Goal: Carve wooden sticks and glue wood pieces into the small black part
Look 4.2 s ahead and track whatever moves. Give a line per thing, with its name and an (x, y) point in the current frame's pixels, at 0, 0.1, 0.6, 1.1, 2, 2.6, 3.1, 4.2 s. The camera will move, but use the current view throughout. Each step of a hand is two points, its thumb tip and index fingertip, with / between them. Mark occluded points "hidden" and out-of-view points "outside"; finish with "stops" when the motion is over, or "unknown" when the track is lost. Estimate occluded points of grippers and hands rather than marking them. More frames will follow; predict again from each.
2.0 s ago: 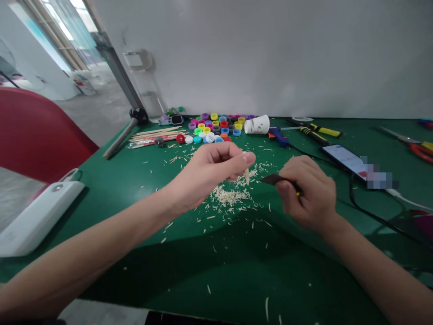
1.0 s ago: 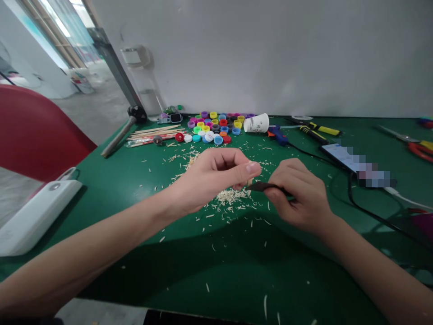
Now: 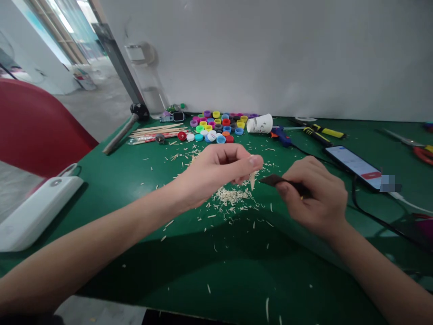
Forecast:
short carved wooden stick: (252, 179) (252, 179) (251, 186) (250, 167) (253, 172) (252, 184) (256, 188) (258, 180)
yellow utility knife with dark blade: (290, 185) (285, 188) (281, 189) (291, 192) (266, 196) (280, 188) (280, 193) (288, 188)
left hand: (265, 159)/(252, 177) (267, 161)/(252, 177) (274, 166)/(254, 179) (266, 145)/(250, 166) (283, 147)/(251, 167) (275, 167)/(258, 179) (277, 172)/(260, 183) (267, 157)/(261, 176)
right hand: (275, 184)/(284, 192) (271, 184)/(280, 192) (263, 191)/(273, 198) (274, 188)/(280, 195) (250, 198)/(259, 200) (266, 186)/(275, 193) (267, 192)/(275, 200) (274, 184)/(281, 193)

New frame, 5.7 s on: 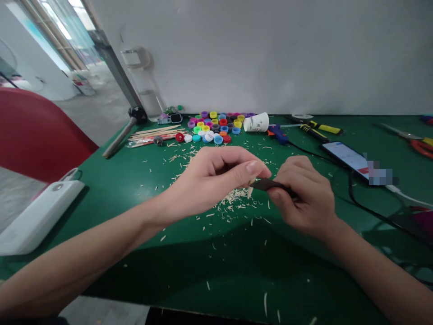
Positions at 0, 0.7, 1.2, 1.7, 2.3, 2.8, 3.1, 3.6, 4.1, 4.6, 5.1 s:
short carved wooden stick: (251, 185) (250, 178) (247, 170) (249, 174) (252, 178) (246, 167) (252, 177) (258, 187) (250, 169) (254, 179) (262, 192)
yellow utility knife with dark blade: (280, 188) (281, 187) (263, 192) (277, 183) (264, 200) (287, 181) (281, 183) (281, 191) (289, 181) (280, 184) (285, 193)
left hand: (264, 164)/(269, 180) (259, 159)/(265, 173) (264, 144)/(264, 161) (258, 153)/(255, 177) (262, 152)/(258, 183) (255, 144)/(251, 169) (262, 155)/(254, 178) (267, 157)/(268, 182) (257, 141)/(250, 170) (262, 155)/(259, 179) (276, 165)/(274, 188)
right hand: (267, 189)/(274, 196) (267, 184)/(277, 191) (245, 195)/(257, 198) (264, 183)/(272, 189) (247, 202)/(258, 207) (274, 182)/(278, 190) (267, 180)/(276, 190) (259, 200)/(269, 206) (277, 181)/(281, 190) (270, 183)/(274, 192) (271, 197)/(273, 205)

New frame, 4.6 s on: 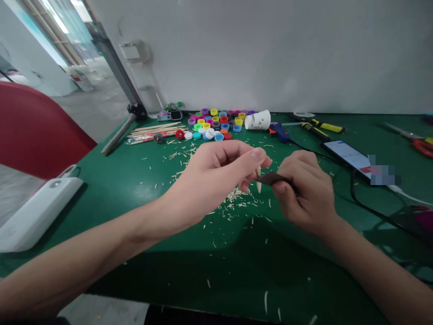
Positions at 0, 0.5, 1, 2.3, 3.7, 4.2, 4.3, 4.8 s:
short carved wooden stick: (258, 177) (267, 191) (251, 156) (253, 172) (241, 169) (249, 174) (248, 172) (243, 167)
yellow utility knife with dark blade: (284, 182) (289, 192) (288, 186) (262, 193) (283, 180) (265, 192) (263, 195) (280, 182)
left hand: (267, 152)/(264, 177) (282, 162)/(279, 187) (258, 126)/(251, 160) (281, 145)/(251, 172) (273, 146)/(243, 163) (275, 146)/(250, 170) (275, 137)/(251, 161) (260, 141)/(239, 165)
right hand: (273, 182)/(277, 190) (275, 196)/(276, 204) (272, 184)/(278, 190) (249, 193)/(259, 196) (266, 182)/(273, 188) (240, 195)/(251, 198) (234, 198)/(247, 199) (263, 181)/(272, 187)

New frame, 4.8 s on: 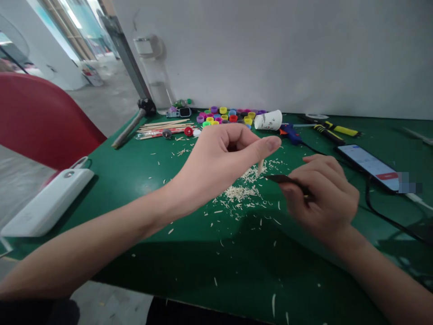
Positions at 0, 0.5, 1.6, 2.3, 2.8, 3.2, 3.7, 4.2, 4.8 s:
short carved wooden stick: (260, 166) hidden (260, 164) (258, 162) (257, 166) (257, 170) (287, 170) (264, 162) (265, 177)
yellow utility knife with dark blade: (296, 184) (283, 184) (288, 183) (272, 197) (293, 186) (286, 186) (280, 201) (313, 180) (272, 197)
left hand: (281, 140)/(256, 164) (281, 145)/(255, 166) (281, 136)/(256, 163) (281, 127)/(248, 161) (279, 138)/(252, 163) (278, 145)/(256, 164) (315, 133)/(285, 166) (283, 135)/(264, 164) (292, 147)/(257, 173)
right hand: (277, 182)/(286, 189) (267, 182)/(278, 190) (271, 179)/(281, 187) (252, 197)/(263, 196) (271, 183)/(286, 191) (265, 184)/(281, 191) (249, 206)/(265, 207) (290, 180)/(300, 187) (250, 200)/(265, 203)

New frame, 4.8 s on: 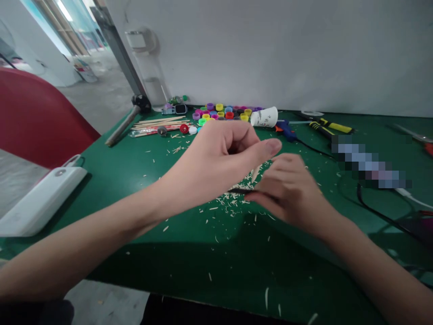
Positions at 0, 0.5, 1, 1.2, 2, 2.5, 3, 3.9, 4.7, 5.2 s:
short carved wooden stick: (256, 172) (250, 168) (249, 167) (249, 166) (249, 164) hidden hidden hidden (257, 171) (259, 166)
yellow utility knife with dark blade: (265, 193) (295, 181) (273, 197) (267, 188) (267, 185) (279, 178) (270, 190) (284, 181) (275, 187) (287, 182)
left hand: (282, 142)/(248, 169) (275, 141)/(248, 163) (307, 144)/(264, 167) (280, 136)/(247, 155) (285, 134)/(249, 158) (269, 147)/(246, 164) (275, 140)/(247, 163) (273, 143)/(246, 163) (282, 145)/(255, 170) (273, 145)/(257, 169)
right hand: (244, 196)/(258, 199) (271, 182)/(282, 186) (238, 199)/(253, 202) (249, 189)/(259, 189) (248, 185)/(262, 189) (262, 175)/(274, 183) (251, 189)/(262, 189) (263, 177)/(278, 186) (260, 184)/(273, 189) (267, 176)/(278, 183)

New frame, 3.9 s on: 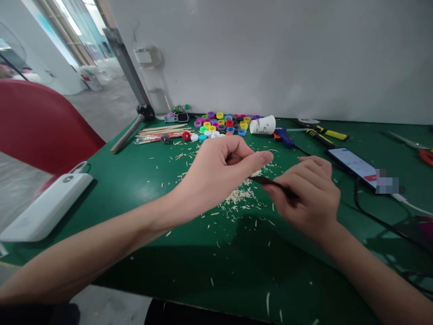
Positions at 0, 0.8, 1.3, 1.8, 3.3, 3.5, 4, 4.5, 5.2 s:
short carved wooden stick: hidden (256, 178) (258, 174) (262, 187) hidden (253, 169) (254, 171) (257, 172) (261, 174)
yellow utility knife with dark blade: (281, 188) (274, 193) (285, 188) (273, 199) (270, 195) (275, 196) (288, 191) (282, 192) (274, 197)
left hand: (270, 153)/(246, 171) (278, 156)/(254, 177) (270, 155)/(256, 177) (288, 161)/(267, 184) (307, 166)/(281, 183) (271, 142)/(257, 170) (266, 148)/(259, 173) (273, 160)/(269, 179) (278, 146)/(280, 167)
right hand: (263, 184)/(276, 192) (260, 190)/(272, 195) (266, 183)/(277, 190) (246, 201)/(252, 201) (243, 197)/(252, 199) (256, 191)/(267, 195) (262, 186)/(283, 195) (257, 188)/(280, 198) (250, 195)/(267, 199)

